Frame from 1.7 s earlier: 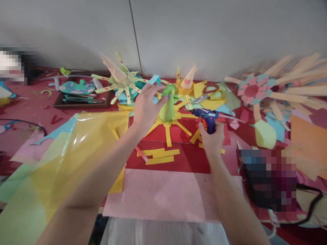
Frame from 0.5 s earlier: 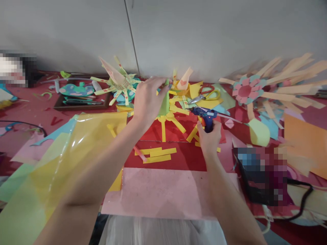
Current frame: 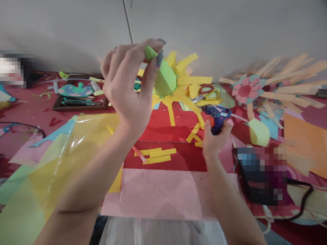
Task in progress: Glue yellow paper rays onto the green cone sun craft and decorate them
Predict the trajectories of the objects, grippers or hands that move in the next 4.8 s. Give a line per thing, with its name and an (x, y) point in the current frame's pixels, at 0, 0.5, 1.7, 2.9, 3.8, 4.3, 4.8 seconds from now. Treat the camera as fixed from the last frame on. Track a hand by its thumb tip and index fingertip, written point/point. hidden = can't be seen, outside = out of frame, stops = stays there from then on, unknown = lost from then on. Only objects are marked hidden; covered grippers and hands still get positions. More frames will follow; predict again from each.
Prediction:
green paper cone with yellow rays: (165, 80) (158, 88) (164, 110) stops
blue hot glue gun: (217, 114) (222, 114) (191, 119) stops
left hand: (152, 52)/(163, 50) (150, 66)/(157, 65) (160, 125)/(161, 122) (162, 127)/(164, 124) stops
right hand: (208, 121)/(217, 121) (212, 120)/(220, 120) (185, 128)/(195, 123) (184, 127)/(195, 124) (187, 129)/(192, 124) (187, 129)/(193, 125) (185, 128)/(195, 125)

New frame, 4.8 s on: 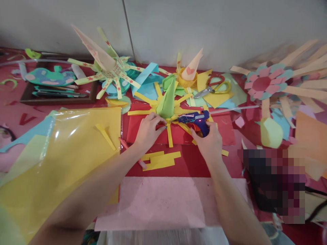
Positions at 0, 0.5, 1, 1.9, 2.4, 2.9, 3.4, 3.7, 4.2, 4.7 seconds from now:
green paper cone with yellow rays: (167, 105) (167, 105) (167, 105) (166, 105) (166, 105) (167, 107) (171, 109) (169, 108) (175, 104) (181, 105)
blue hot glue gun: (197, 119) (199, 119) (199, 119) (199, 118) (199, 119) (206, 117) (212, 115) (214, 116) (231, 113) (228, 113)
left hand: (163, 126)/(165, 125) (164, 126)/(167, 120) (163, 126)/(168, 123) (164, 126)/(166, 122) (164, 126)/(167, 123) (164, 126)/(167, 121) (174, 85)/(170, 75) (170, 84)/(170, 83) (180, 72)/(184, 72) (185, 79)/(194, 80)
right hand: (191, 128)/(203, 124) (192, 128)/(204, 124) (192, 128)/(204, 124) (192, 128)/(204, 124) (193, 128)/(204, 123) (198, 126)/(209, 122) (204, 124)/(214, 122) (206, 124)/(215, 122) (218, 120)/(228, 119) (217, 121)/(227, 120)

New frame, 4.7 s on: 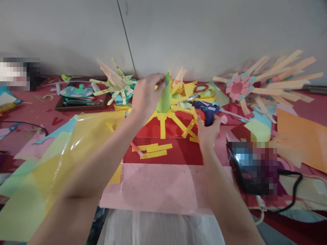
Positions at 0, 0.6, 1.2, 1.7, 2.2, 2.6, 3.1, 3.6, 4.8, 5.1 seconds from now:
green paper cone with yellow rays: (164, 102) (164, 108) stops
blue hot glue gun: (207, 110) (204, 110) (201, 112) (193, 113) (189, 116) (189, 116) (188, 116) (188, 116) (187, 117) (186, 118)
left hand: (164, 85)/(170, 85) (151, 105)/(153, 105) (155, 119)/(157, 118) (158, 118)/(159, 118) (163, 128)/(161, 120) (162, 128)/(161, 120) (161, 127)/(161, 124) (160, 127)/(161, 120) stops
right hand: (199, 116)/(208, 116) (197, 117)/(207, 116) (194, 119)/(202, 117) (188, 122)/(196, 119) (184, 123)/(193, 120) (184, 124)/(193, 121) stops

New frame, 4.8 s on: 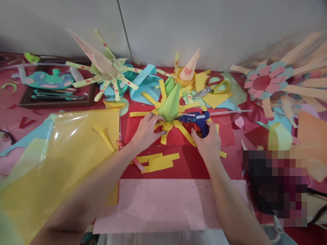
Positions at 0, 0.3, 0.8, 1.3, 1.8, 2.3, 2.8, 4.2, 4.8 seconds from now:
blue hot glue gun: (198, 119) (196, 121) (195, 121) (195, 121) (195, 121) (195, 122) (202, 119) (203, 119) (207, 117)
right hand: (192, 129)/(203, 124) (192, 131)/(201, 125) (193, 131)/(199, 125) (193, 131)/(199, 125) (194, 131)/(200, 126) (191, 131)/(201, 126) (195, 130)/(207, 125) (196, 128)/(207, 125) (200, 127)/(210, 124)

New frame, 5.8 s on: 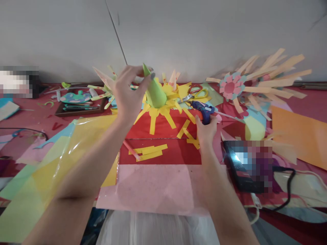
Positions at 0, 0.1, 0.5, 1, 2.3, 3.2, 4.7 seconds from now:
green paper cone with yellow rays: (156, 95) (157, 90) (155, 110) stops
blue hot glue gun: (204, 109) (207, 109) (206, 109) (184, 115) (177, 118) stops
left hand: (155, 75)/(152, 75) (155, 70)/(153, 67) (154, 96)/(152, 90) (153, 125)/(153, 120) (154, 132)/(152, 122) (155, 131)/(152, 126) (154, 131)/(151, 123)
right hand: (197, 116)/(206, 117) (200, 115)/(208, 116) (198, 115)/(206, 117) (179, 124)/(188, 118) (175, 125)/(181, 120) stops

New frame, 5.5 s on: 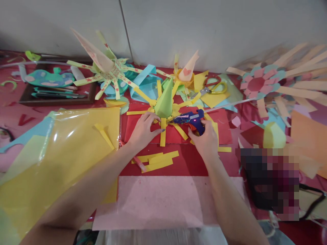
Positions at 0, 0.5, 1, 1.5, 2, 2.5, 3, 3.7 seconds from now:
left hand: (161, 129)/(160, 123) (164, 134)/(161, 131) (163, 134)/(163, 122) (163, 134)/(163, 121) (163, 134)/(164, 122) (163, 134)/(162, 124) (163, 134)/(161, 121) (162, 134)/(162, 127)

